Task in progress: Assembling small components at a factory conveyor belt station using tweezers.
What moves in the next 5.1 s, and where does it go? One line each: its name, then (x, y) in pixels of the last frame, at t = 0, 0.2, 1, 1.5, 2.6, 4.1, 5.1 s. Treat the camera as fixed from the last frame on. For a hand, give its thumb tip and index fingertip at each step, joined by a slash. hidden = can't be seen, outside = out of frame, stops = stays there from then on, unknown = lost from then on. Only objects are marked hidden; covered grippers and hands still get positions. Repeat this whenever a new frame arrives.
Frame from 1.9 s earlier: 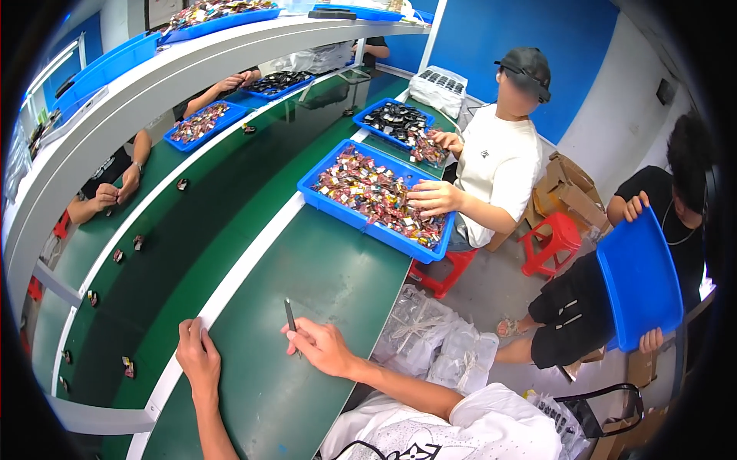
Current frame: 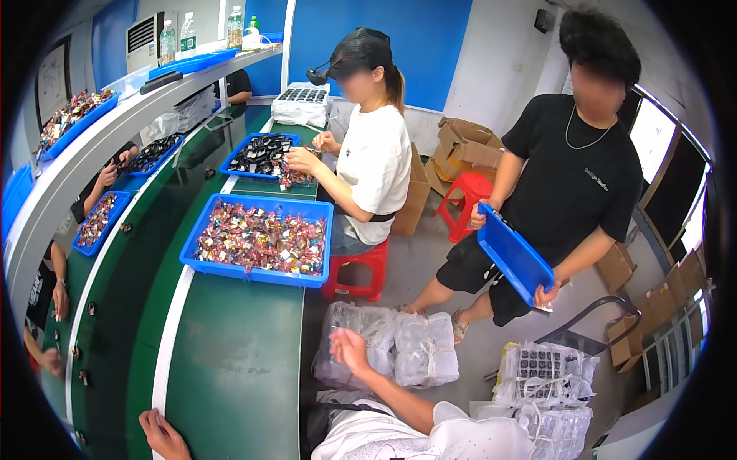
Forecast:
black tweezers: (337, 343) (294, 332) (237, 394) (233, 415) hidden (257, 360) (309, 319)
right hand: (345, 332)/(335, 341) (293, 329)/(281, 335) (233, 396)/(233, 402) (236, 418)/(239, 415) (450, 195)/(444, 191) (263, 366)/(258, 370) (309, 316)/(301, 319)

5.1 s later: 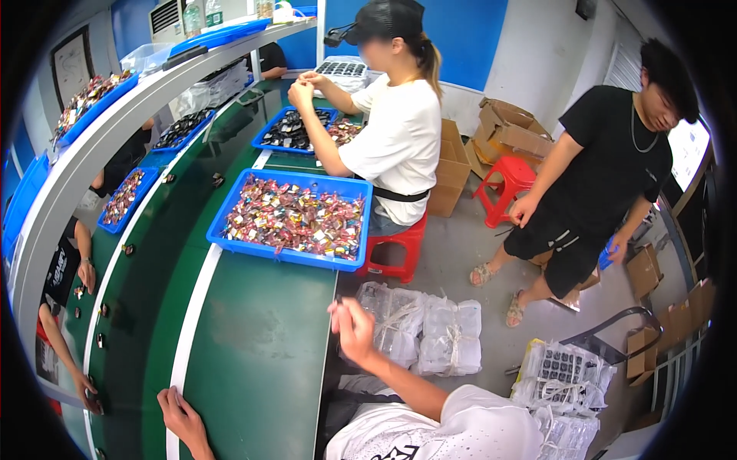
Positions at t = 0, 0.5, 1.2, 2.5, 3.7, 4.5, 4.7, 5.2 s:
black tweezers: (340, 308) (256, 371) (257, 365) (248, 368) (258, 376) (291, 336) (436, 280) (349, 340)
left hand: (176, 396)/(173, 389) (183, 395)/(179, 386) (189, 395)/(183, 387) (189, 389)/(190, 397) (189, 389)/(189, 397) (185, 388)/(185, 397) stops
right hand: (340, 305)/(331, 307) (254, 373)/(256, 375) (252, 365)/(254, 369) (243, 369)/(249, 369) (262, 372)/(264, 379) (291, 328)/(284, 339) (448, 264)/(434, 266) (360, 295)/(351, 302)

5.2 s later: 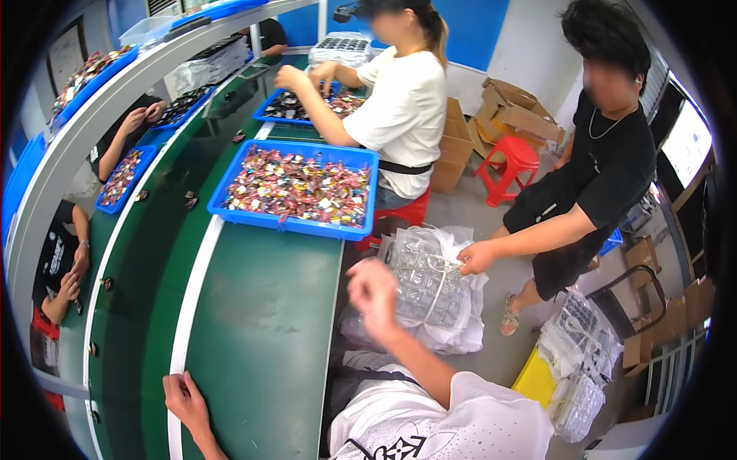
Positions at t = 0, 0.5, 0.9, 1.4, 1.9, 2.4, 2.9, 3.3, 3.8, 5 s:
black tweezers: (357, 318) (258, 372) (258, 372) (266, 366) (264, 364) (302, 350) (340, 334) (369, 320) (281, 349) (274, 359)
small black housing with battery and wires: (191, 201) (191, 201) (191, 201) (191, 201) (191, 201) (191, 201) (191, 201) (191, 201) (191, 201) (168, 257)
left hand: (183, 374)/(184, 383) (188, 377)/(188, 386) (187, 375)/(188, 384) (193, 373)/(193, 381) (197, 373)/(201, 391) (190, 372)/(193, 391) (188, 370)/(188, 386) (183, 372)/(185, 394) (192, 372)/(195, 389) (153, 268)/(154, 272)
right hand: (368, 271)/(359, 278) (252, 377)/(257, 382) (252, 376)/(254, 382) (261, 369)/(259, 373) (257, 368)/(256, 371) (378, 283)/(364, 292) (466, 284)/(462, 284) (371, 307)/(358, 316) (279, 349)/(276, 358) (269, 360)/(269, 362)

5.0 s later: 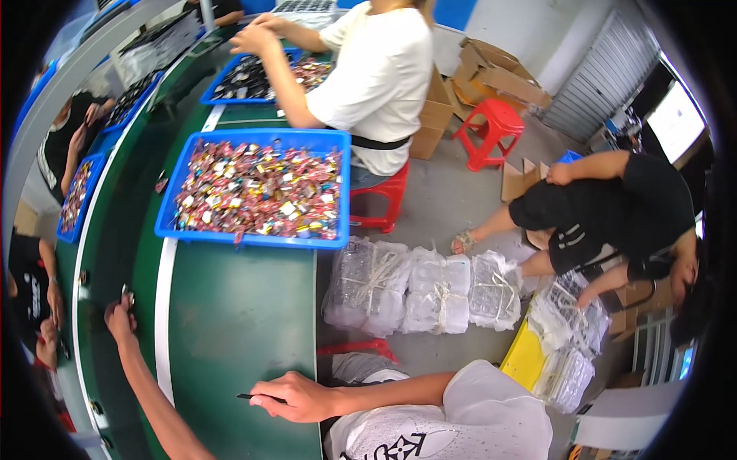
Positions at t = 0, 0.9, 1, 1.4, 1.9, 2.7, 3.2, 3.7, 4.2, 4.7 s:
black tweezers: (261, 398) (286, 362) (275, 358) (243, 363) (254, 384) (231, 388) (249, 382) (226, 361) (227, 358) (225, 353)
small black housing with battery and wires: (127, 299) (208, 417) (213, 416) (221, 402) (198, 415) (203, 402) (204, 402) (208, 404) (207, 398) (209, 397)
left hand: (121, 297)/(123, 300) (215, 395)/(221, 386) (219, 396)/(223, 386) (229, 394)/(225, 382) (211, 402)/(206, 392) (174, 404)/(169, 393) (194, 400)/(186, 389) (217, 388)/(213, 378) stops
right hand: (256, 401)/(257, 400) (260, 336)/(272, 363) (257, 330)/(265, 355) (245, 372)/(239, 356) (249, 398)/(251, 390) (244, 400)/(242, 390) (247, 399)/(247, 385) (225, 372)/(222, 360) stops

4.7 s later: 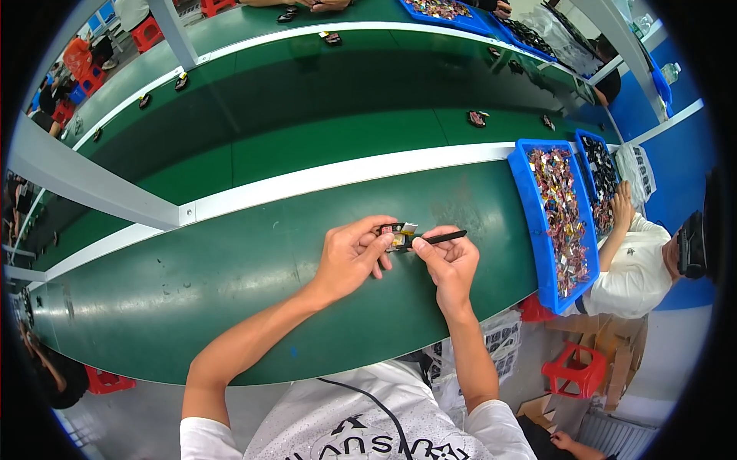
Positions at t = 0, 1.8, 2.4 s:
black tweezers: (438, 239) (439, 249) (472, 239)
small black housing with battery and wires: (398, 237) (400, 242) (425, 234)
left hand: (389, 238)/(395, 223) (390, 238)/(398, 228) (416, 230)/(424, 226)
right hand: (418, 242)/(425, 236) (416, 251)/(427, 247) (446, 239)/(452, 237)

